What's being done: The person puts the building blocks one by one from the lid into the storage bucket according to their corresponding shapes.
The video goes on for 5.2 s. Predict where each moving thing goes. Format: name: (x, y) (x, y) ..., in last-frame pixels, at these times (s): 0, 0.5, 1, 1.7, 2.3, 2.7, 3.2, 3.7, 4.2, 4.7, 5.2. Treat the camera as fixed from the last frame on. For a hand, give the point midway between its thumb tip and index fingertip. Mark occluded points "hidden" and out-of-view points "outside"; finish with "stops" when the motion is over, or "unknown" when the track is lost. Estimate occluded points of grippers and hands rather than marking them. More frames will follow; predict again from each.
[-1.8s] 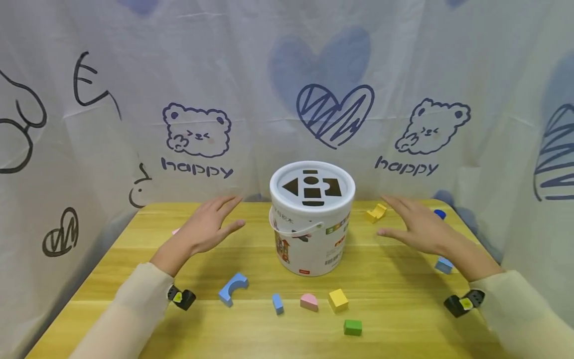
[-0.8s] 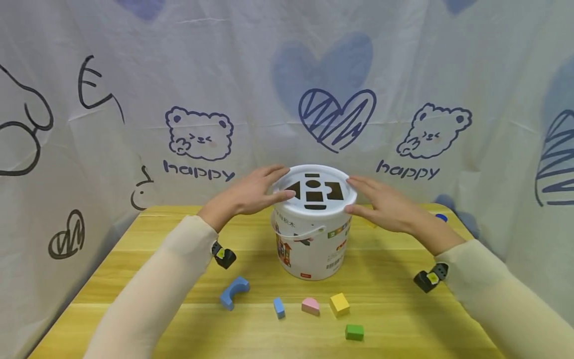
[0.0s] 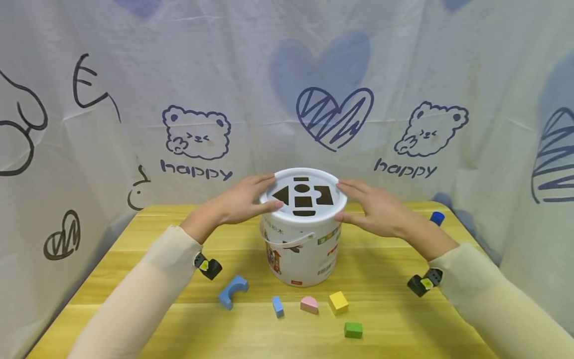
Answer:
yellow cube block: (338, 302) (338, 302) (338, 302) (338, 302) (338, 302) (336, 308) (337, 314) (336, 302) (335, 278) (337, 244) (325, 207)
right hand: (331, 199) (330, 202) (344, 209) (347, 262) (333, 287) (329, 296) (332, 305) (328, 295) (327, 273) (328, 240) (319, 205)

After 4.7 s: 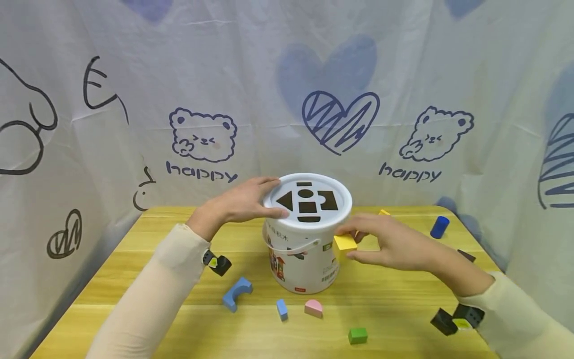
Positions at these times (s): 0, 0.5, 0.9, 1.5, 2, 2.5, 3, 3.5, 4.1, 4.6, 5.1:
yellow cube block: (344, 246) (333, 209) (318, 197) (308, 202) hidden hidden hidden hidden hidden hidden hidden
right hand: (335, 242) (326, 207) (312, 196) (302, 201) (309, 202) (330, 206) (348, 234) (354, 283) (352, 316) (348, 331) (344, 324)

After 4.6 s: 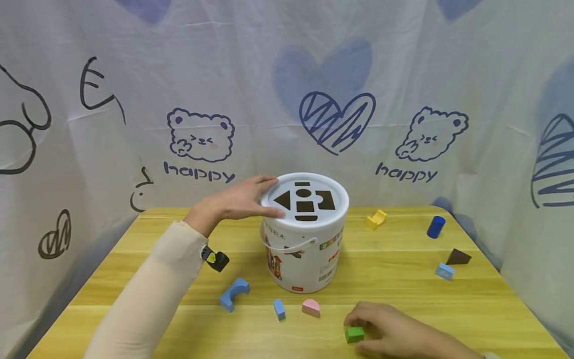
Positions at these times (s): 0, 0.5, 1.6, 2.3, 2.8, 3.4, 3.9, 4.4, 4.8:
green rectangular block: (354, 334) (352, 331) (351, 249) (334, 206) (318, 182) (307, 171) (305, 174) (302, 180) (302, 180)
right hand: (345, 329) (341, 322) (340, 244) (326, 204) (311, 179) (300, 170) (298, 173) stops

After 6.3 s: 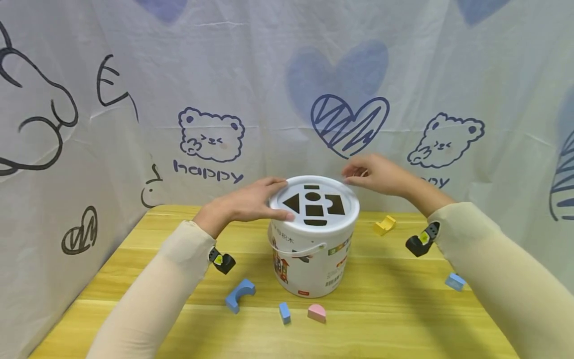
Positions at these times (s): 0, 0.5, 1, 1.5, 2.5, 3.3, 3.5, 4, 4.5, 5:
yellow arch block: (385, 225) (385, 225) (385, 225) (387, 225) (385, 225) (381, 231) (382, 230) (384, 225) (386, 216) (384, 203)
right hand: (339, 180) (359, 200) (368, 217) (378, 221) (376, 225) (374, 227) (375, 226) (378, 223) (379, 213) (376, 202)

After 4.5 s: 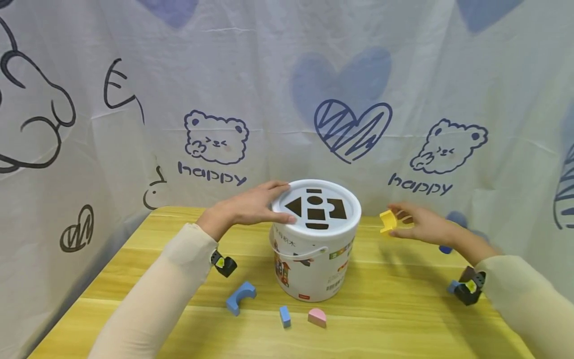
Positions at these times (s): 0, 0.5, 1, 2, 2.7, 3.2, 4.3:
yellow arch block: (387, 221) (385, 210) (377, 198) (341, 201) hidden hidden hidden
right hand: (381, 217) (378, 207) (368, 193) (331, 196) (326, 206) (342, 197) (401, 208)

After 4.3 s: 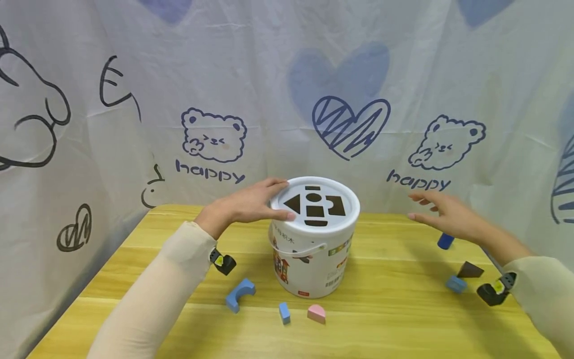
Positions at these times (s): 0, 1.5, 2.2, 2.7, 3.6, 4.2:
dark blue cylinder block: (446, 240) (446, 238) (442, 239) (431, 232) (412, 212) (387, 199)
right hand: (400, 204) (438, 225) (432, 230) (421, 222) (399, 202) (375, 190)

